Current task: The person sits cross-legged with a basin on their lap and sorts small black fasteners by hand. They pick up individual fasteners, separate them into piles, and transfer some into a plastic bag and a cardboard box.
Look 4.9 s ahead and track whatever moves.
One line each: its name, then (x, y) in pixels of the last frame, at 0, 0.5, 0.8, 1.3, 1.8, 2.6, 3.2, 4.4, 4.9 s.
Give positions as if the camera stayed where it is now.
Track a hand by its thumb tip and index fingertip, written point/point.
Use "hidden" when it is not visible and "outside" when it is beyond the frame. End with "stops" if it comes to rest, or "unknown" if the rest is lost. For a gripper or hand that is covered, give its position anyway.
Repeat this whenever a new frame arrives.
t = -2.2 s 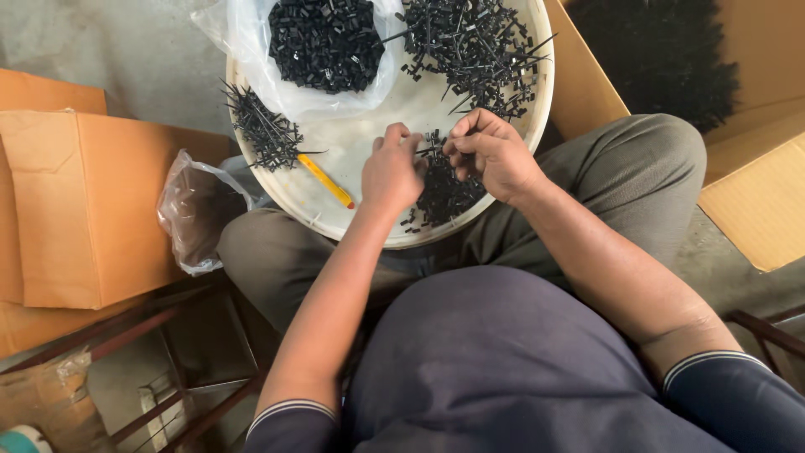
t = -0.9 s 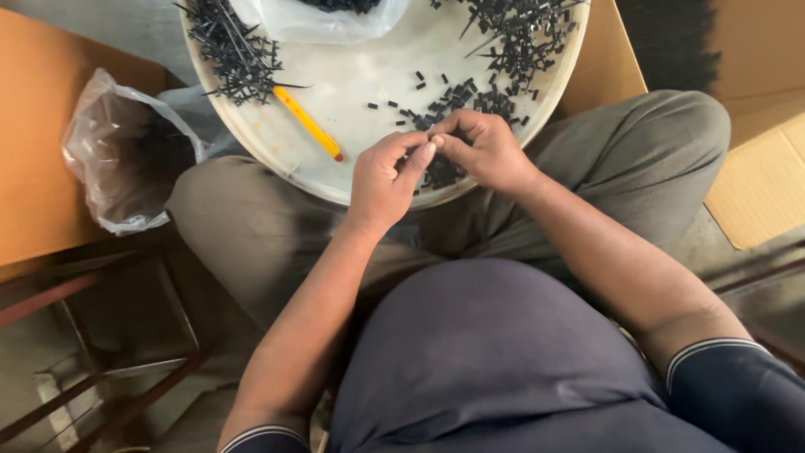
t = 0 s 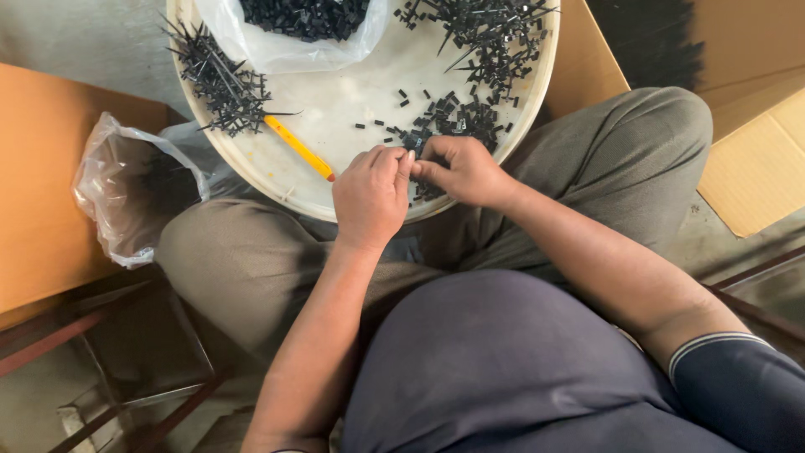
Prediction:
bunch of black plastic fastener stems: (410, 157) (373, 144) (404, 153) (400, 150) (349, 145) (356, 142) (380, 167) (396, 188) (395, 174)
left hand: (408, 153)/(400, 159) (382, 138)/(373, 167) (406, 145)/(394, 169) (405, 149)/(391, 169) (342, 130)/(350, 150) (371, 129)/(381, 125) (405, 167)/(388, 135) (413, 189)/(414, 192) (417, 164)/(407, 156)
right hand: (414, 167)/(429, 170) (432, 137)/(433, 138) (415, 157)/(424, 157) (424, 152)/(426, 161) (401, 181)/(408, 176) (456, 125)/(455, 115) (426, 129)/(426, 120) (426, 161)/(410, 155) (423, 156)/(423, 153)

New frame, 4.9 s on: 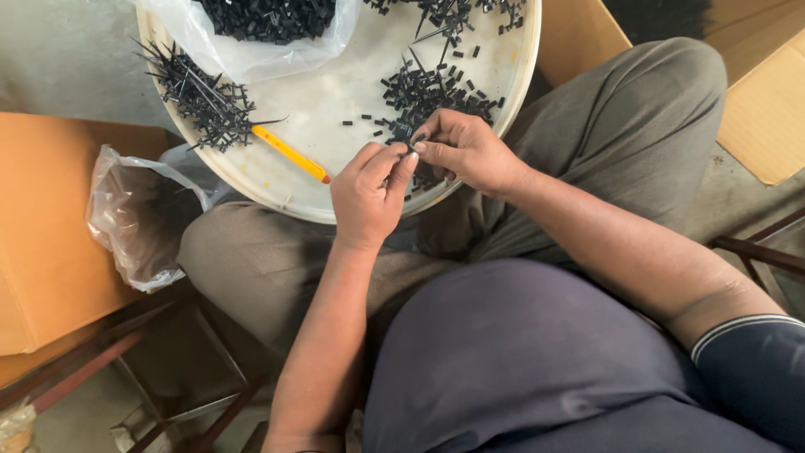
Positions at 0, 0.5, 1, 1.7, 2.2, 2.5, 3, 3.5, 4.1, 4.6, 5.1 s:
bunch of black plastic fastener stems: (392, 170) (380, 166) (389, 162) (364, 164) (380, 167) (382, 165) (360, 165) (330, 162) (363, 164) (382, 164) (389, 166)
left hand: (413, 157)/(402, 150) (398, 152)/(396, 159) (403, 155)/(394, 158) (358, 137)/(364, 162) (399, 151)/(388, 167) (396, 152)/(385, 167) (352, 138)/(353, 159) (292, 139)/(314, 135) (384, 148)/(385, 137) (397, 146)/(397, 142) (404, 153)/(401, 152)
right hand: (420, 148)/(420, 145) (420, 160)/(414, 152) (440, 115)/(433, 126) (417, 156)/(428, 152) (411, 160)/(420, 155) (425, 124)/(423, 137) (412, 192)/(417, 187) (449, 106)/(450, 93) (437, 130)/(437, 115) (419, 161)/(419, 142) (420, 144)/(430, 141)

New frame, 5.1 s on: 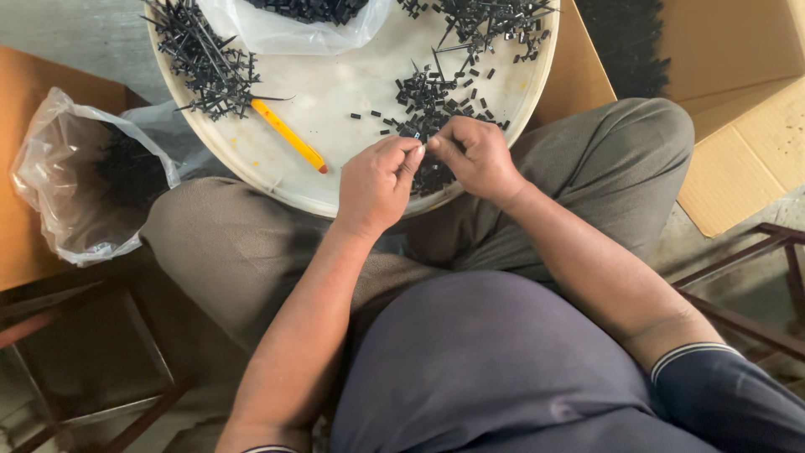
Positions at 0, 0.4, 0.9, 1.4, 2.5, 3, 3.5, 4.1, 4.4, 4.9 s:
bunch of black plastic fastener stems: (402, 160) (412, 154) (384, 143) (384, 148) (382, 167) (371, 158) (399, 129) (437, 151) (429, 154) (413, 136)
left hand: (421, 149)/(417, 148) (423, 149)/(415, 147) (399, 136)/(397, 151) (406, 133)/(393, 160) (383, 136)/(382, 163) (349, 123)/(362, 131) (419, 118)/(427, 111) (440, 154)/(444, 131) (435, 152)/(438, 140) (432, 125)/(428, 118)
right hand: (430, 144)/(438, 144) (456, 111)/(450, 134) (423, 159)/(437, 154) (440, 133)/(434, 132) (418, 190)/(433, 184) (456, 114)/(460, 90) (445, 94)/(451, 68) (458, 133)/(457, 121) (449, 151)/(446, 134) (447, 138)/(442, 109)

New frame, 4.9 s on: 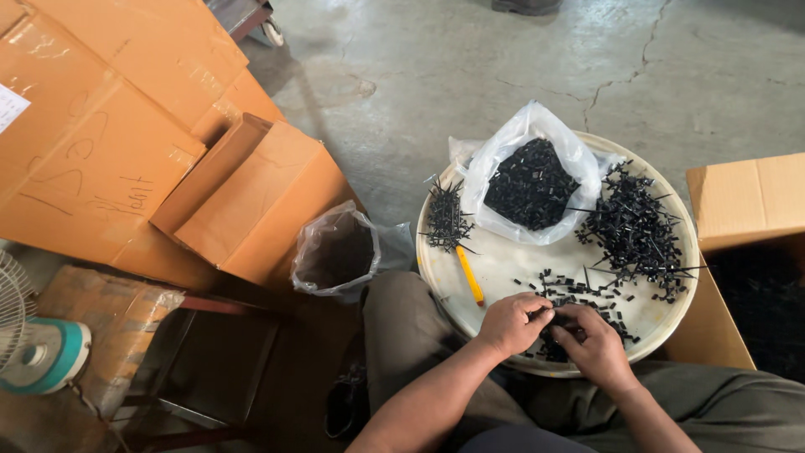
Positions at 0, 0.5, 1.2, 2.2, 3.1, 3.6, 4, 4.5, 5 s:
bunch of black plastic fastener stems: (536, 316) (540, 313) (508, 302) (515, 319) (512, 316) (510, 314) (510, 307) (518, 316) (527, 315)
left hand: (554, 316)/(551, 311) (556, 305)/(553, 303) (531, 302)/(527, 305) (530, 326)/(526, 331) (537, 306)/(526, 309) (530, 310)/(519, 312) (532, 309)/(526, 308) (537, 315)/(533, 313) (539, 315)/(533, 314)
right hand: (557, 334)/(561, 313) (565, 329)/(567, 309) (550, 322)/(548, 321) (532, 338)/(537, 337) (567, 318)/(582, 312) (554, 325)/(560, 304) (546, 325)/(545, 318) (543, 325)/(544, 318) (562, 313)/(559, 321)

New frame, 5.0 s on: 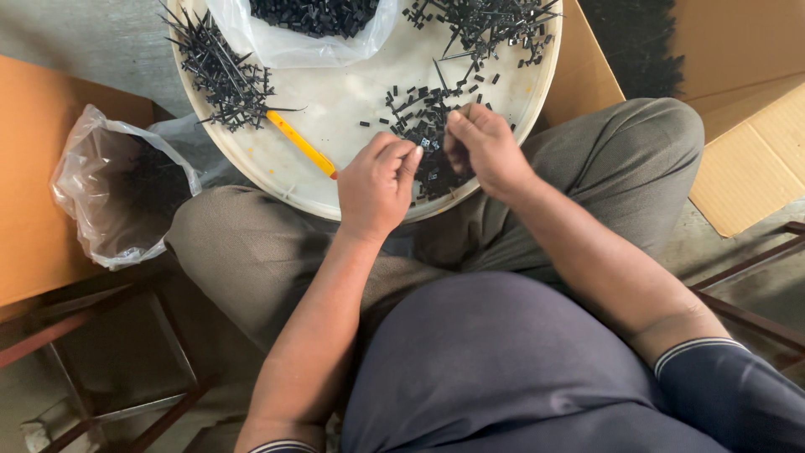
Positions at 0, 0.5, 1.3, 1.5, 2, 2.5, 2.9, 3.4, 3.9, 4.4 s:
bunch of black plastic fastener stems: (405, 157) (401, 156) (399, 160) (407, 160) (398, 162) (421, 161) (402, 157) (341, 140) (350, 152) (260, 137)
left hand: (419, 148)/(411, 150) (412, 145)/(404, 152) (425, 151)/(428, 152) (431, 155)/(430, 151) (421, 149)/(419, 151) (434, 156)/(430, 151) (409, 151)/(406, 159) (320, 116)/(332, 123) (350, 124)/(347, 128) (262, 113)/(263, 110)
right hand: (448, 119)/(449, 130) (423, 167)/(434, 162) (451, 127)/(436, 135) (442, 133)/(433, 142) (447, 136)/(437, 135) (457, 120)/(455, 135) (423, 175)/(434, 171) (458, 129)/(465, 139) (446, 133)/(447, 113) (455, 129)/(462, 123)

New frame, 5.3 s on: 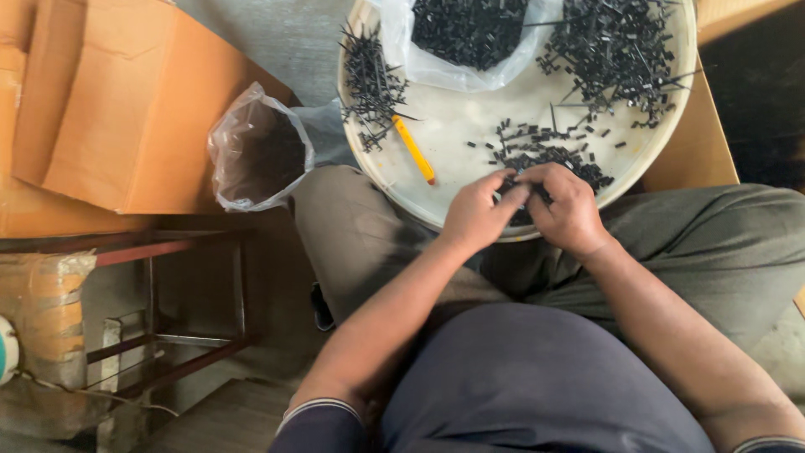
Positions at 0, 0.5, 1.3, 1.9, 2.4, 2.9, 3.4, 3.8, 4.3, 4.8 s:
black plastic fastener stem: (518, 184) (507, 170) (528, 184) (474, 180) (506, 177) (507, 176) (463, 178) (459, 158) (484, 175) (495, 183)
left hand: (525, 190)/(512, 171) (500, 171)/(497, 173) (524, 189)/(519, 185) (485, 172)/(478, 192) (505, 171)/(496, 185) (519, 177)/(503, 185) (476, 162)/(471, 182) (464, 144)/(472, 145) (501, 168)/(495, 172) (512, 180)/(505, 182)
right hand: (529, 194)/(523, 175) (529, 187)/(524, 164) (540, 167)/(533, 180) (508, 206)/(521, 204) (523, 184)/(522, 180) (540, 171)/(534, 180) (507, 202)/(516, 203) (525, 162)/(531, 162) (524, 203)/(523, 197) (544, 177)/(537, 169)

